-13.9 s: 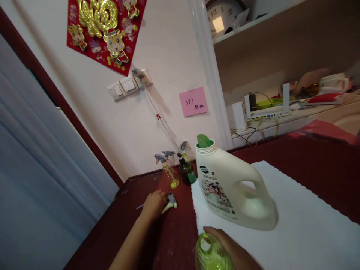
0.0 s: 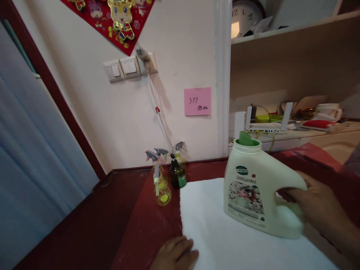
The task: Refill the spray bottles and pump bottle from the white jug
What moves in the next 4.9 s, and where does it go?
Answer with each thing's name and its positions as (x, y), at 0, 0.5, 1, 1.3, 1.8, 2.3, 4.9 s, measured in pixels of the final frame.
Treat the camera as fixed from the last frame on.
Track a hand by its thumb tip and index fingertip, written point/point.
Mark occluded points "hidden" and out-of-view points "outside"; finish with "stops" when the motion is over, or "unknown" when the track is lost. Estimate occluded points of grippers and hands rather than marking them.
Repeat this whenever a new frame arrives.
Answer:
white detergent jug: (254, 188) (261, 190) (263, 191) (262, 190) stops
yellow-green ribbed spray bottle: (163, 192) (163, 192) (163, 192) (163, 192) (161, 190) (165, 200) (195, 237)
green and grey trigger spray head: (156, 175) (156, 175) (156, 175) (156, 175) (155, 175) (138, 182) outside
left hand: (188, 267)/(197, 253) outside/(194, 260) (141, 207)/(137, 212) (161, 195)/(153, 180) (170, 196)/(162, 180) (179, 209)/(165, 185) (206, 255)/(192, 210)

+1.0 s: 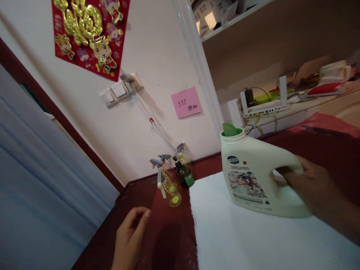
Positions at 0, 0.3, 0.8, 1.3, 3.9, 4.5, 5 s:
yellow-green ribbed spray bottle: (173, 193) (173, 193) (171, 192) (171, 201) (204, 231) (200, 205) (204, 205)
green and grey trigger spray head: (160, 180) (160, 180) (160, 181) (139, 190) outside (343, 243) (343, 243)
left hand: (150, 210)/(149, 215) (169, 197)/(161, 185) (178, 197)/(169, 184) (180, 207)/(168, 188) (210, 244)/(196, 206) (208, 216)/(194, 186) (208, 214)/(195, 189)

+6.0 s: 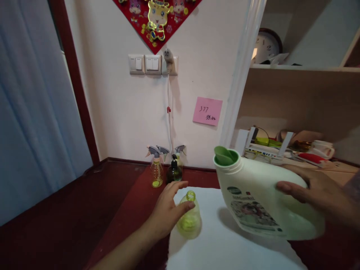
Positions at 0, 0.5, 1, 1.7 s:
white detergent jug: (263, 199) (253, 202) (249, 201) (245, 198)
left hand: (192, 203)/(189, 185) (196, 202)/(195, 191) stops
right hand: (271, 181)/(274, 181) (252, 196)/(258, 191) (249, 197)/(253, 191) (252, 198)/(252, 188)

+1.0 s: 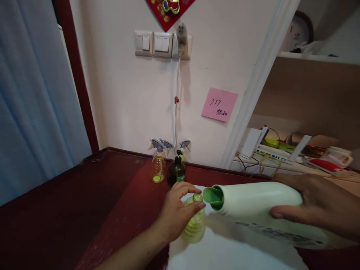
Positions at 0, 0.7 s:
white detergent jug: (270, 211) (263, 206)

